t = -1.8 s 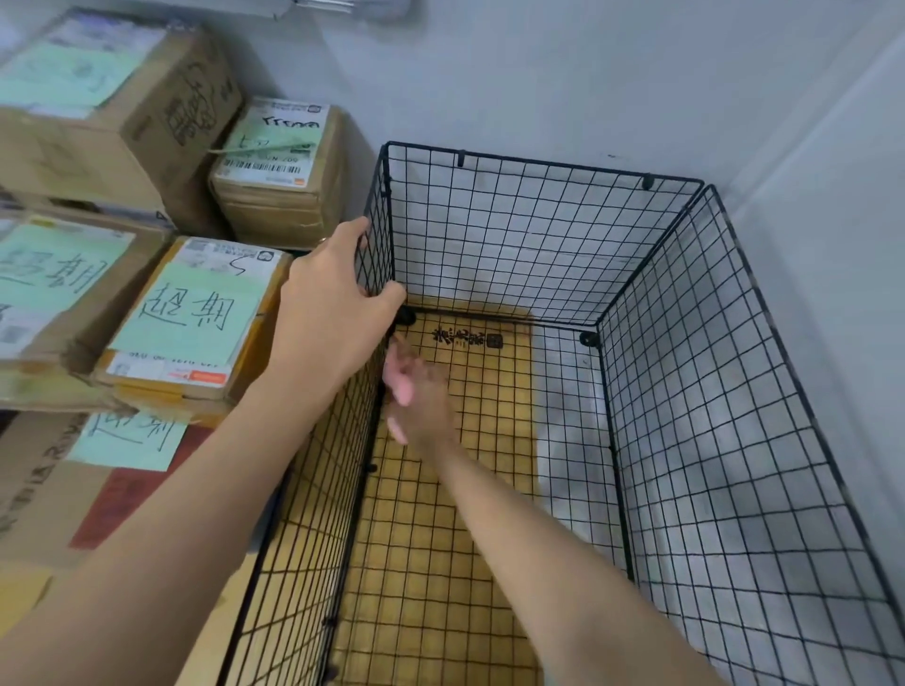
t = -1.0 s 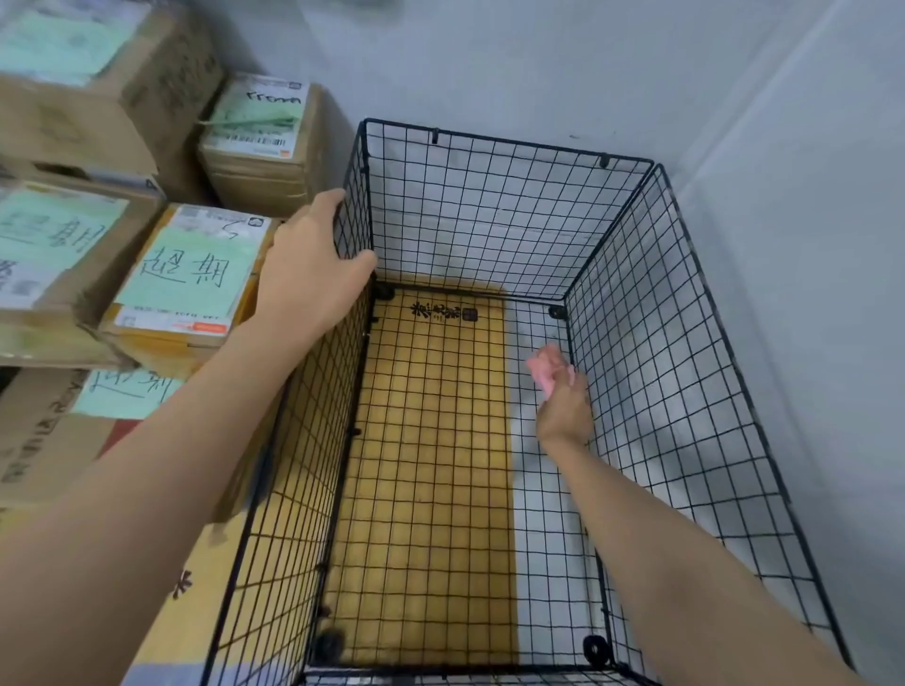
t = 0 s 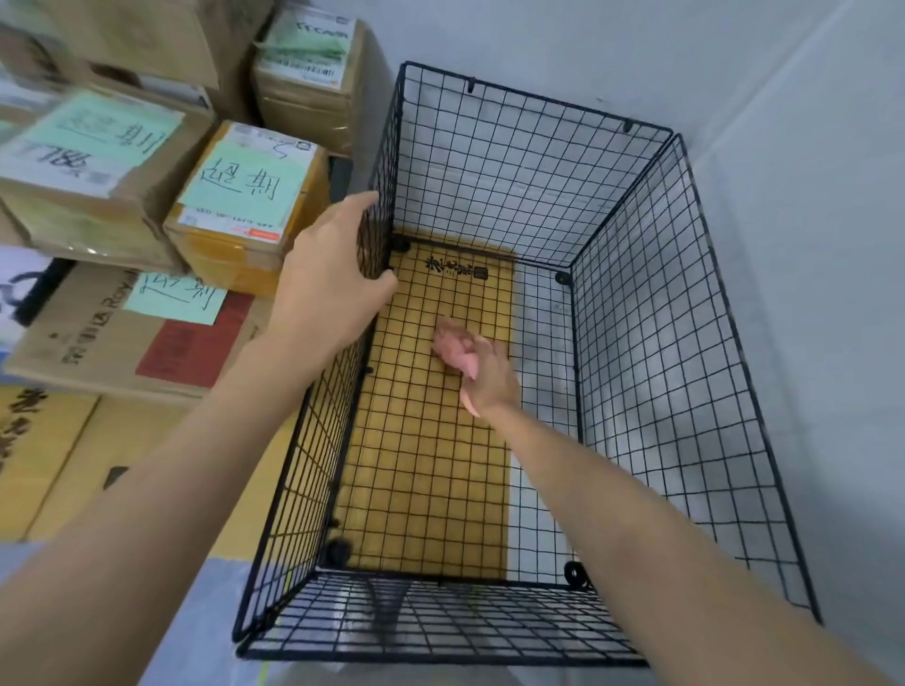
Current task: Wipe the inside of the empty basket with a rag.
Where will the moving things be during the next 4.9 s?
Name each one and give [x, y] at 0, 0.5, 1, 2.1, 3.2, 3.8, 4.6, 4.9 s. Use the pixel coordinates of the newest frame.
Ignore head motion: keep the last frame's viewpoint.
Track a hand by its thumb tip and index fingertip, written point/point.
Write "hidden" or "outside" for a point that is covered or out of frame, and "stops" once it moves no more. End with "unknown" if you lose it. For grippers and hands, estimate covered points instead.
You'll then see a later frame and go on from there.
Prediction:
pink rag: [461, 361] [508, 372] [385, 411] [359, 454] [377, 519] [502, 516] [796, 385] [864, 466]
black wire basket: [495, 379] [487, 382] [497, 386] [492, 390] [491, 391] [487, 385] [495, 405] [488, 406]
left hand: [390, 269]/[374, 186] [392, 285]/[368, 204] [391, 303]/[373, 233] [386, 294]/[363, 218] [378, 289]/[360, 216] [385, 288]/[362, 215] [396, 327]/[361, 252] [388, 344]/[351, 278]
right hand: [473, 374]/[469, 339] [507, 390]/[519, 335] [387, 420]/[387, 373] [364, 466]/[365, 405] [378, 544]/[360, 486] [502, 527]/[483, 493] [803, 411]/[786, 339] [866, 480]/[827, 423]

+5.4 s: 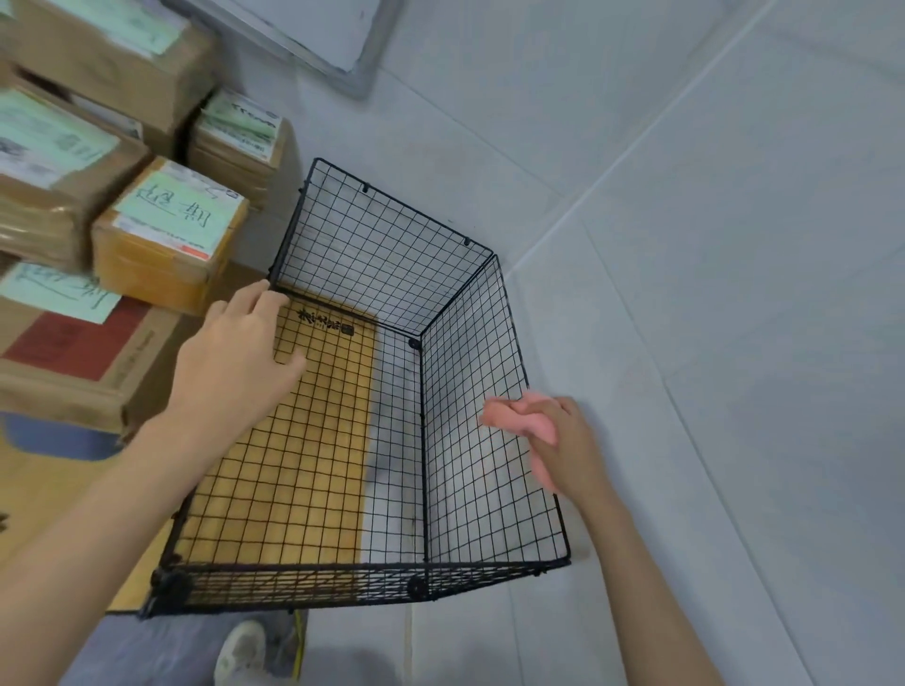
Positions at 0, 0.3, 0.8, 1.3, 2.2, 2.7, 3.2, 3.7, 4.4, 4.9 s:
pink rag: [526, 427] [527, 447] [516, 396] [509, 362] [498, 319] [497, 299] [506, 321] [487, 273] [488, 268] [496, 282]
black wire basket: [371, 403] [362, 405] [362, 400] [365, 401] [363, 386] [386, 371] [392, 355] [387, 346] [384, 338] [377, 366]
left hand: [299, 351]/[278, 297] [294, 349]/[274, 298] [295, 349]/[274, 300] [301, 345]/[278, 293] [310, 352]/[290, 295] [331, 324]/[308, 274] [329, 297]/[310, 245] [331, 306]/[308, 245] [326, 291]/[301, 229] [294, 295]/[289, 237]
right hand: [523, 426]/[511, 407] [529, 462]/[520, 437] [510, 398]/[508, 383] [505, 366]/[503, 355] [500, 319]/[496, 316] [502, 299]/[494, 290] [494, 320]/[487, 322] [488, 278]/[485, 268] [493, 274]/[482, 266] [502, 286]/[489, 276]

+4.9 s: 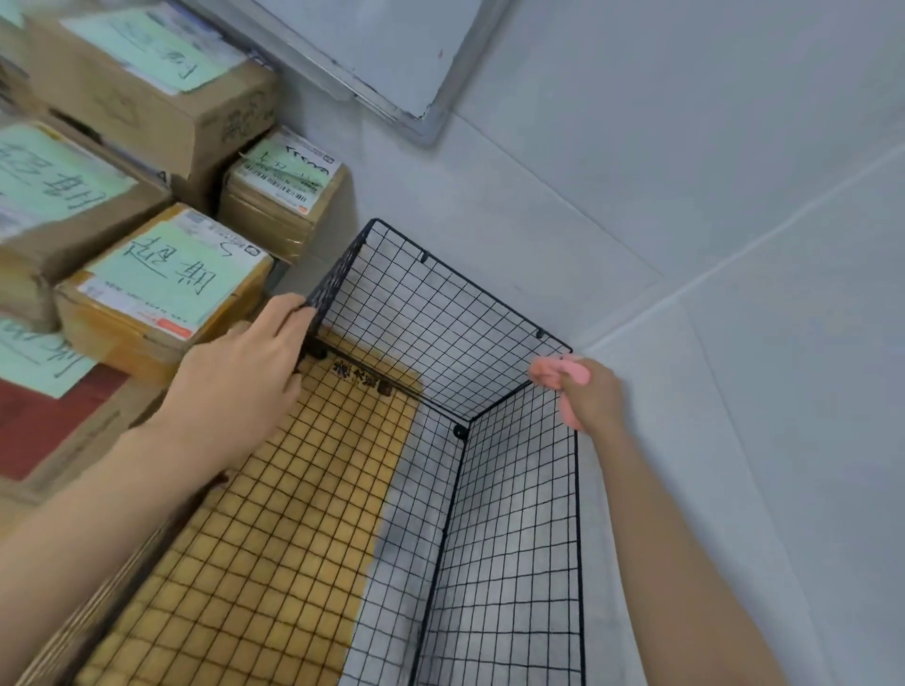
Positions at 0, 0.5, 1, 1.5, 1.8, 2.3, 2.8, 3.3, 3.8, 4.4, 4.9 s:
pink rag: [561, 376] [562, 501] [557, 471] [560, 399] [557, 380] [562, 514] [558, 388] [561, 510] [558, 400] [558, 415] [560, 594]
black wire basket: [385, 484] [374, 513] [369, 496] [381, 495] [383, 489] [370, 505] [366, 488] [371, 505] [370, 486] [378, 495] [356, 559]
left hand: [299, 379]/[306, 308] [295, 388]/[312, 318] [296, 382]/[297, 313] [306, 382]/[312, 315] [283, 367]/[307, 317] [286, 353]/[297, 312] [303, 365]/[302, 318] [300, 364]/[302, 320] [296, 369]/[303, 323] [299, 360]/[303, 315] [294, 366]/[301, 315]
right hand: [569, 380]/[553, 369] [533, 482]/[529, 473] [535, 458]/[531, 464] [544, 399]/[545, 390] [550, 385]/[550, 375] [547, 506]/[538, 494] [547, 387]/[554, 378] [531, 497]/[531, 506] [548, 399]/[552, 391] [546, 411]/[532, 407] [533, 574]/[529, 588]

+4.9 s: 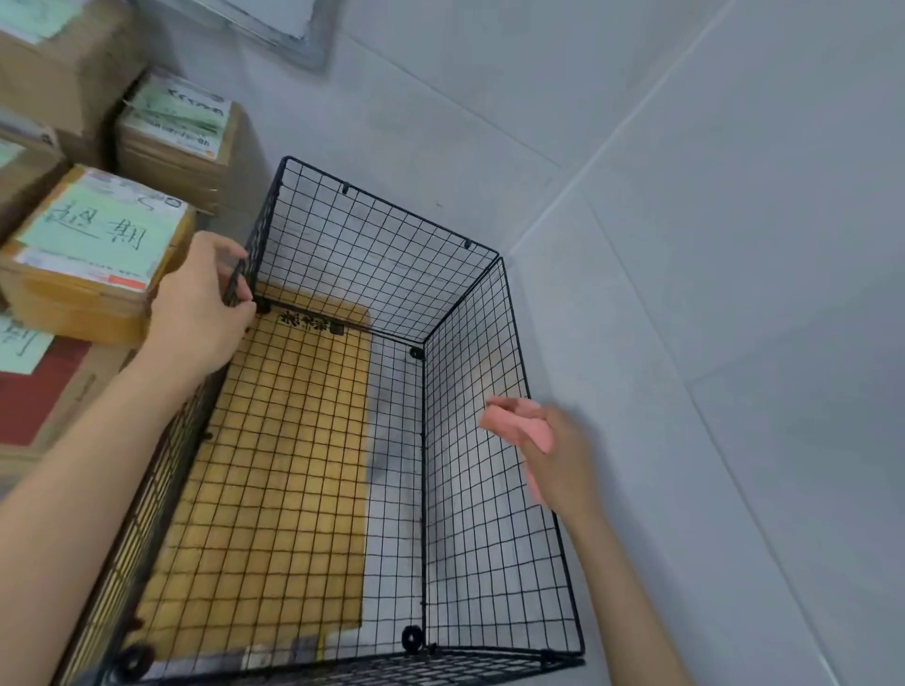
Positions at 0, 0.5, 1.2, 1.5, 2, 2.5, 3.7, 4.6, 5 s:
pink rag: [519, 430] [531, 491] [485, 296] [457, 300] hidden hidden [465, 348] [468, 373] [429, 629]
black wire basket: [353, 446] [343, 452] [338, 427] [337, 416] [330, 406] [328, 419] [335, 444] [331, 456] [330, 451]
right hand: [496, 422]/[495, 433] [507, 486]/[502, 489] [491, 299]/[498, 284] [477, 309]/[477, 289] [434, 371]/[430, 367] [428, 434]/[416, 424] [481, 344]/[479, 341] [504, 375]/[480, 372] [437, 642]/[443, 624]

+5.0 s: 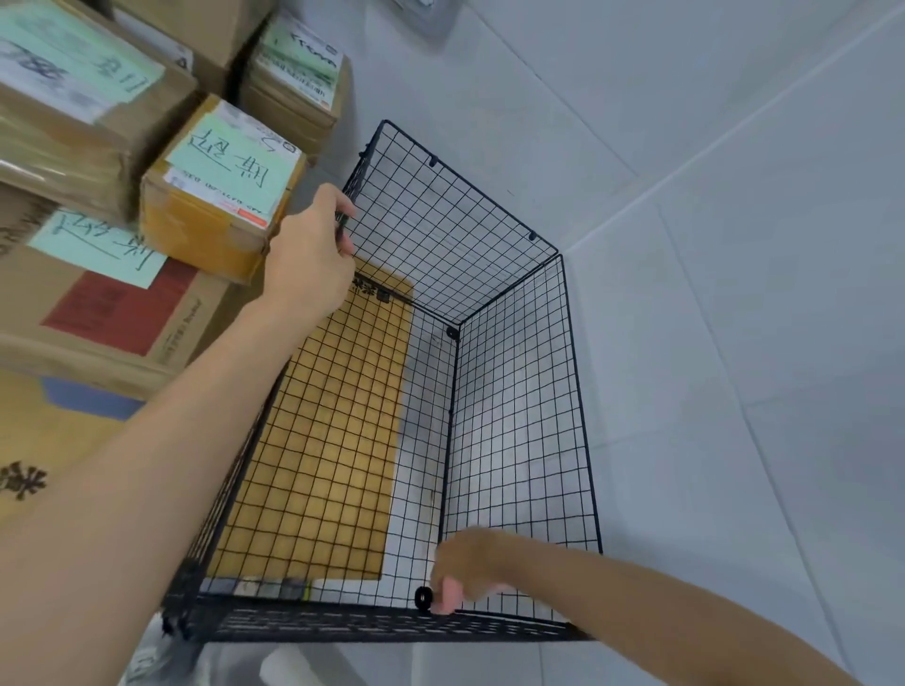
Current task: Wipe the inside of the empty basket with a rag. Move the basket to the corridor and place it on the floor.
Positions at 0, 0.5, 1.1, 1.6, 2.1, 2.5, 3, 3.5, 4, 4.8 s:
pink rag: [447, 591] [488, 510] [536, 444] [585, 463] [545, 353] [537, 276] [540, 321] [549, 440] [543, 430] [197, 358]
black wire basket: [399, 410] [403, 404] [409, 402] [406, 406] [398, 413] [408, 389] [407, 403] [406, 410] [417, 422] [434, 425]
left hand: [343, 248]/[349, 206] [344, 250]/[348, 207] [348, 244]/[350, 206] [346, 256]/[348, 203] [346, 260]/[351, 208] [348, 262]/[356, 213] [346, 260]/[355, 211] [347, 268]/[347, 213] [381, 339]/[386, 286] outside
right hand: [454, 604]/[459, 589] [506, 520]/[481, 515] [573, 457]/[531, 433] [585, 500]/[577, 461] [552, 364]/[545, 341] [551, 282]/[548, 263] [551, 322]/[546, 313] [558, 451]/[556, 433] [559, 450]/[564, 407] [164, 525]/[202, 348]

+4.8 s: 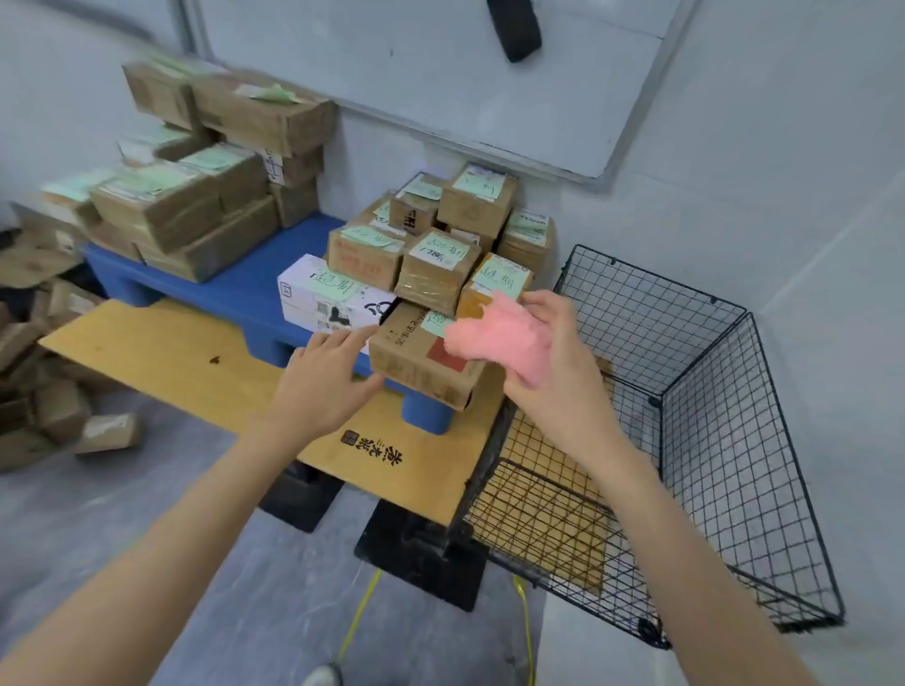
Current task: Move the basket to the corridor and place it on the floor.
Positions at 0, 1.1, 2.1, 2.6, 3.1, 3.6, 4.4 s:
pink rag: [502, 339] [351, 428] stops
black wire basket: [636, 446] [636, 446] [618, 447] stops
left hand: [384, 365]/[374, 319] [390, 338]/[400, 310] [576, 359]/[566, 322] [557, 368]/[549, 328] [559, 374]/[540, 336] [557, 375]/[535, 342] [556, 372]/[544, 356]
right hand: [503, 376]/[525, 298] [439, 353]/[444, 310] [759, 464]/[780, 426] [755, 469]/[770, 442] [745, 469]/[755, 440] [746, 464]/[783, 430] [745, 452]/[751, 447]

